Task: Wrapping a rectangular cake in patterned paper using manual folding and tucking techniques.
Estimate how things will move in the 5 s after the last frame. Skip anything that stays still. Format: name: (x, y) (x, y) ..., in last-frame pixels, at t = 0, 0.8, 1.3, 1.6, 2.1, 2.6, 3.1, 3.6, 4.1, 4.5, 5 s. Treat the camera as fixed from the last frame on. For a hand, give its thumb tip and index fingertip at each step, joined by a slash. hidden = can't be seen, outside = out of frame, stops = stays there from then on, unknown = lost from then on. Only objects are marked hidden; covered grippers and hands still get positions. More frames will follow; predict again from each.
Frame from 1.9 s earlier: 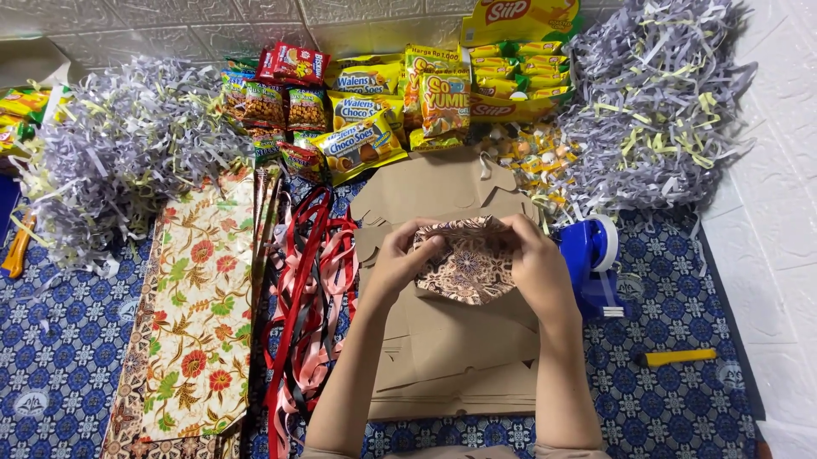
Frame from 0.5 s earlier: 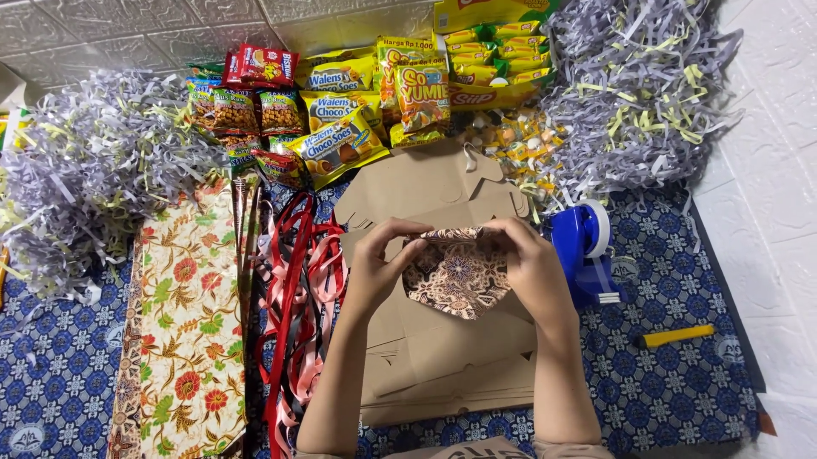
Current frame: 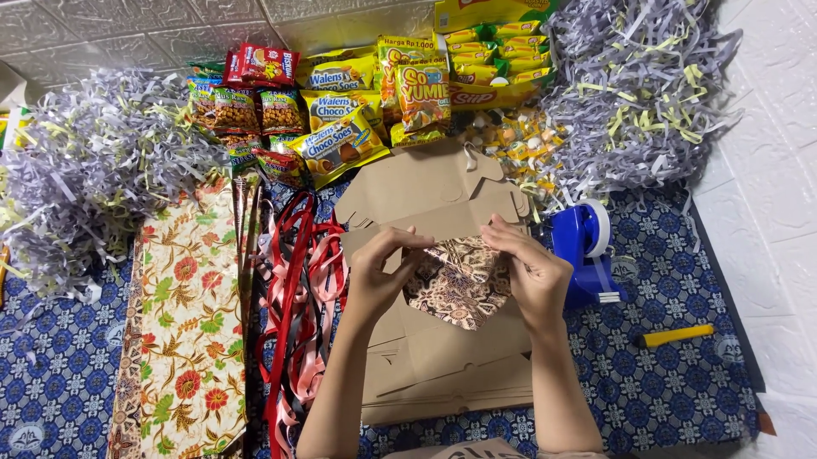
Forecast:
box wrapped in brown batik paper: (458, 279) (457, 278) (458, 282) (446, 271) (472, 267) (446, 278) (452, 254) (457, 251) (457, 259) (454, 258) (452, 252)
left hand: (427, 252)/(432, 241) (413, 249)/(417, 252) (412, 253)/(419, 258) (394, 262)/(400, 269) (449, 325)/(461, 306) (430, 321)/(434, 305) (433, 276)/(431, 272) (444, 276)/(445, 265) (449, 279)/(452, 275) (440, 283)/(419, 252) (452, 287)/(438, 276)
right hand: (494, 245)/(482, 240) (495, 243)/(476, 247) (507, 262)/(488, 255) (524, 284)/(518, 275) (478, 348)/(508, 276) (465, 343)/(479, 251) (479, 303)/(481, 202) (463, 274)/(460, 273) (467, 274)/(472, 265) (462, 284)/(447, 272) (460, 286)/(454, 277)

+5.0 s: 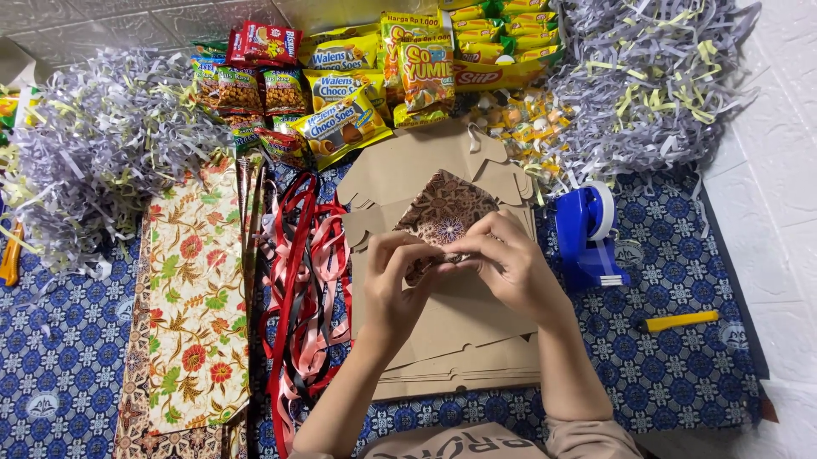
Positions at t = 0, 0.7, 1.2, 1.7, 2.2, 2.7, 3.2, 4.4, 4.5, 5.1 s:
box wrapped in brown batik paper: (447, 224) (449, 225) (448, 230) (451, 232) (452, 234) (451, 236) (455, 232) (458, 239) (456, 242) (460, 248)
left hand: (446, 260)/(433, 248) (448, 250)/(438, 255) (433, 252)/(432, 259) (437, 253)/(432, 259) (444, 254)/(433, 248) (444, 241)/(411, 207) (437, 237)/(410, 211) (434, 241)/(417, 223) (435, 243)/(417, 224) (442, 243)/(435, 224)
right hand: (455, 259)/(449, 249) (466, 245)/(460, 244) (460, 243)/(460, 235) (452, 244)/(454, 247) (454, 242)/(458, 251) (450, 227)/(467, 233) (469, 234)/(501, 188) (492, 232)/(513, 190) (492, 225)/(508, 185) (462, 229)/(455, 210)

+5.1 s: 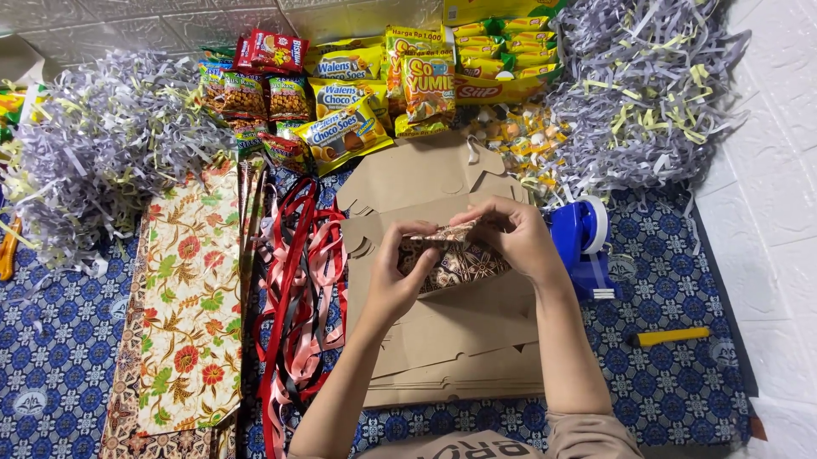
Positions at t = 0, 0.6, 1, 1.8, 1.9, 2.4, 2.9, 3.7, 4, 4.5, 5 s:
left hand: (438, 250)/(431, 232) (436, 254)/(435, 242) (435, 253)/(435, 243) (432, 256)/(433, 248) (433, 258)/(434, 248) (423, 265)/(436, 252) (426, 267)/(441, 250) (431, 277)/(439, 260) (437, 288)/(441, 263) (445, 289)/(441, 272) (446, 288)/(439, 262)
right hand: (458, 238)/(452, 218) (475, 229)/(463, 235) (497, 227)/(478, 227) (463, 303)/(459, 241) (454, 304)/(455, 243) (458, 294)/(449, 259) (458, 287)/(446, 268) (467, 273)/(442, 268) (468, 275)/(444, 271) (453, 288)/(443, 268) (446, 282)/(446, 267)

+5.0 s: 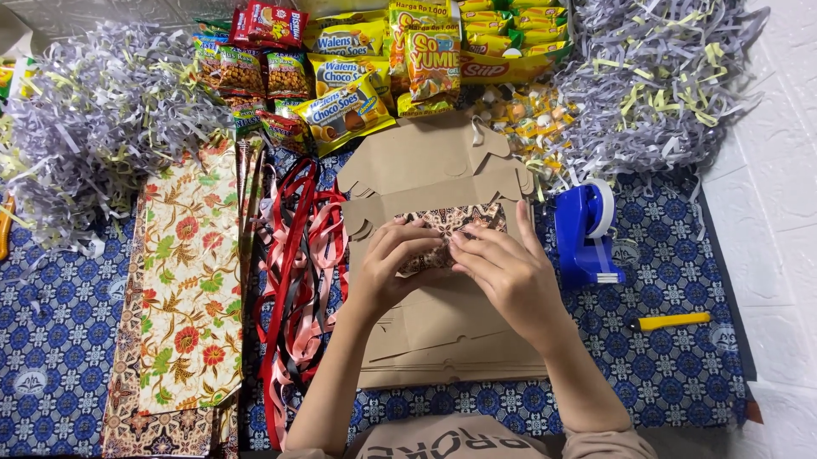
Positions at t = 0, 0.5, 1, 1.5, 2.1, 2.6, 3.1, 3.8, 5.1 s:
left hand: (449, 270)/(443, 243) (448, 270)/(440, 241) (447, 268)/(445, 244) (447, 269)/(448, 255) (448, 270)/(450, 257) (450, 270)/(448, 251) (448, 271)/(449, 259) (447, 271)/(456, 263) (451, 270)/(462, 270)
right hand: (450, 264)/(449, 248) (449, 251)/(447, 243) (456, 257)/(452, 249) (460, 257)/(456, 253) (458, 266)/(453, 258) (457, 266)/(454, 257) (454, 273)/(450, 265) (466, 282)/(467, 261) (507, 213)/(506, 210)

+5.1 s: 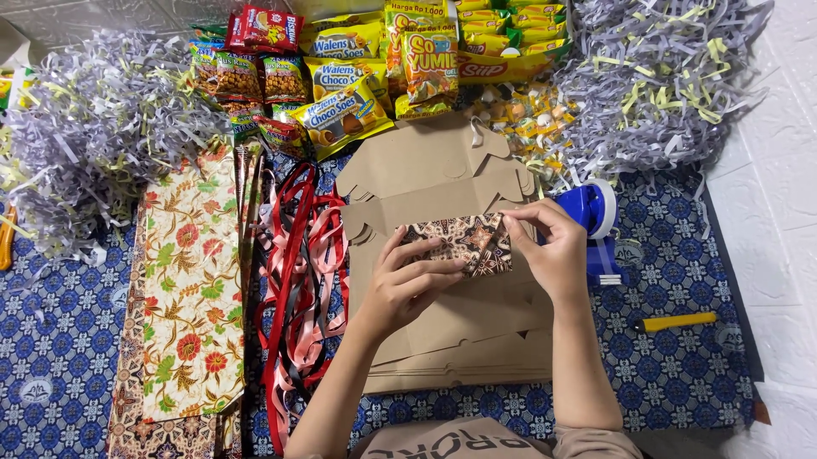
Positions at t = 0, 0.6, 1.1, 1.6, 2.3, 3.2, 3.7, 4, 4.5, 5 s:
left hand: (451, 278)/(462, 277) (450, 278)/(461, 276) (448, 274)/(449, 267) (449, 282)/(402, 231) (439, 290)/(398, 231) (430, 281)/(414, 250) (454, 277)/(452, 246) (447, 276)/(459, 266) stops
right hand: (507, 218)/(506, 215) (501, 249)/(487, 238) (467, 281)/(467, 265) (463, 278)/(458, 274) (465, 275)/(462, 271) (467, 272)/(452, 270) (471, 274)/(462, 276) (546, 246)/(544, 238) (613, 262)/(613, 261) (617, 249)/(614, 259)

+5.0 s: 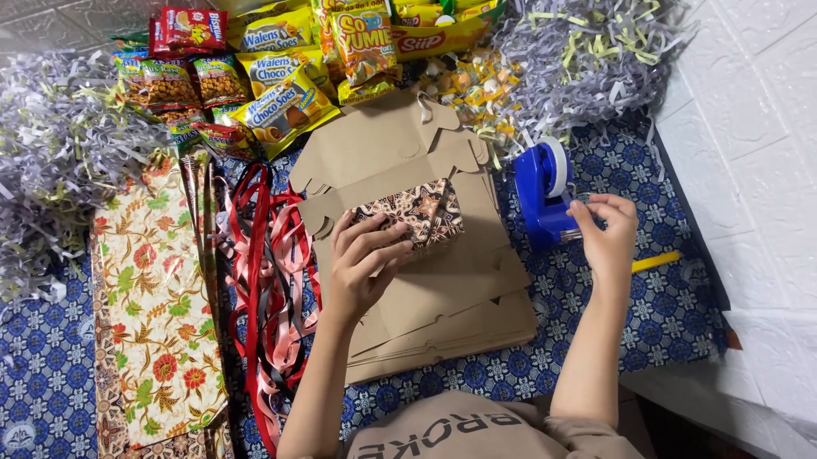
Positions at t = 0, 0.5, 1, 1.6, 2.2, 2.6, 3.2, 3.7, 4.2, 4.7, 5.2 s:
box wrapped in brown batik paper: (407, 221) (409, 220) (406, 223) (403, 225) (400, 228) (399, 229) (400, 227) (403, 227) (403, 226) (390, 222) (341, 218)
strip of clear tape: (569, 208) (576, 241) (571, 248) (587, 262) (417, 249) (405, 246) hidden hidden hidden hidden hidden
left hand: (405, 253)/(413, 245) (407, 254)/(412, 245) (403, 254)/(408, 247) (399, 257)/(403, 250) (405, 260)/(405, 252) (404, 259)/(404, 252) (406, 259)/(405, 252) (409, 259)/(407, 251) (406, 260)/(404, 252) (387, 254)/(386, 246) (281, 251)/(273, 245)
right hand: (571, 203)/(571, 213) (578, 242)/(584, 251) (568, 248)/(581, 256) (587, 259)/(592, 261) (424, 250)/(422, 251) (411, 247)/(407, 247) (410, 248)/(408, 238) (414, 261)/(416, 251) (408, 256)/(400, 235) (459, 236)/(471, 200) (396, 268)/(403, 230)

